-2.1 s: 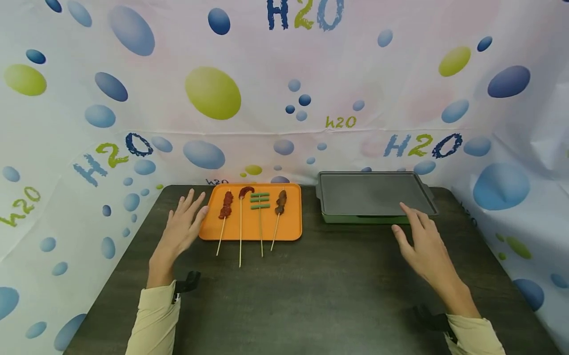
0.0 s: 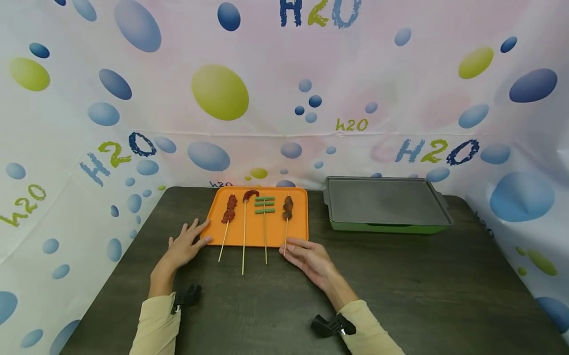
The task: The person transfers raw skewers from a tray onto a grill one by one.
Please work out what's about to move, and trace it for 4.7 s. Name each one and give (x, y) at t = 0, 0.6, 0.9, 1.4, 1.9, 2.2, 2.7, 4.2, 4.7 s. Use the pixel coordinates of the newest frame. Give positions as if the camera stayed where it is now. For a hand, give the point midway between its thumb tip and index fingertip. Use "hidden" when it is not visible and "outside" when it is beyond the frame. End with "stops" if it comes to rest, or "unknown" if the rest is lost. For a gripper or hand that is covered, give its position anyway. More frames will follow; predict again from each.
brown meat skewer: (287, 212) (289, 214) (288, 210) (313, 194) (339, 194) (350, 195) (352, 198) stops
right hand: (287, 244) (292, 246) (295, 248) (320, 238) (347, 234) (358, 235) (362, 233) (273, 251) (271, 248)

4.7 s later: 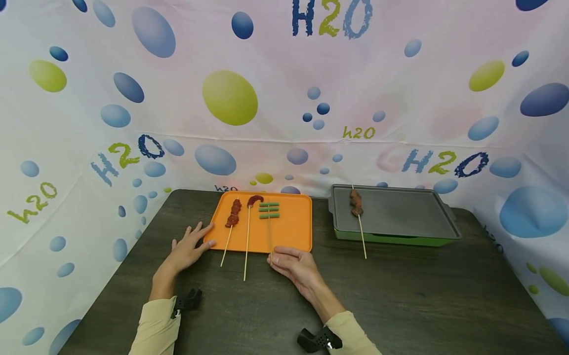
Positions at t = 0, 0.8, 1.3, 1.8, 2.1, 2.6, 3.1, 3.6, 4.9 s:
green bean skewer: (269, 214) (283, 203) (303, 189) (340, 184) (360, 182) (385, 196) (387, 199) (383, 203) (383, 203)
right hand: (273, 253) (287, 256) (310, 252) (349, 248) (370, 247) (395, 251) (397, 252) (407, 240) (281, 260)

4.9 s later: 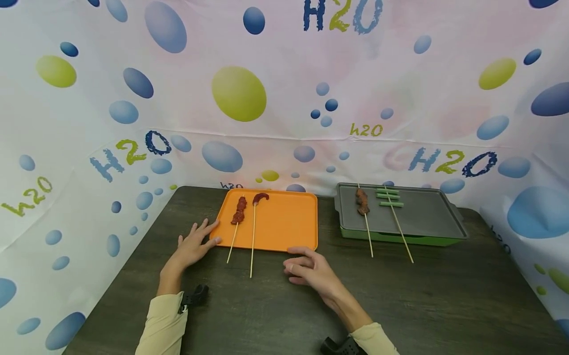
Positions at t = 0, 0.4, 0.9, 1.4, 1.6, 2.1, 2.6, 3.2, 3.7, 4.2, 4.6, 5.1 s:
curved red tentacle skewer: (256, 204) (256, 204) (256, 203) (257, 205) (264, 206) (291, 190) (322, 184) (360, 185) (401, 190) (413, 199) stops
right hand: (288, 257) (264, 261) (257, 254) (262, 251) (269, 254) (296, 257) (329, 254) (373, 257) (422, 260) (435, 260) (440, 258) (417, 257)

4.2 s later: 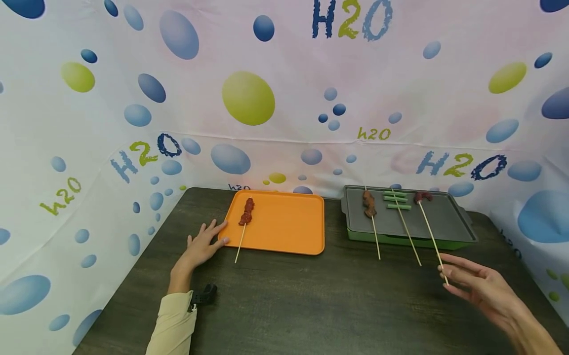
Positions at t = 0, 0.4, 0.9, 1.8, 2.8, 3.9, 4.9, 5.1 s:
red meat skewer: (246, 216) (246, 216) (246, 216) (246, 216) (246, 216) (249, 215) (271, 211) (283, 210)
right hand: (443, 263) (448, 262) (425, 260) (326, 257) (255, 250) (245, 246) (275, 252) (289, 254)

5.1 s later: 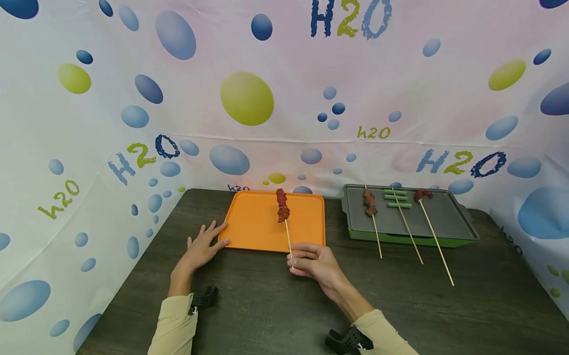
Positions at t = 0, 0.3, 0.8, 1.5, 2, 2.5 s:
red meat skewer: (284, 210) (302, 209) (338, 200) (402, 191) (439, 196) (455, 205)
right hand: (290, 255) (313, 256) (355, 252) (425, 242) (459, 243) (474, 249)

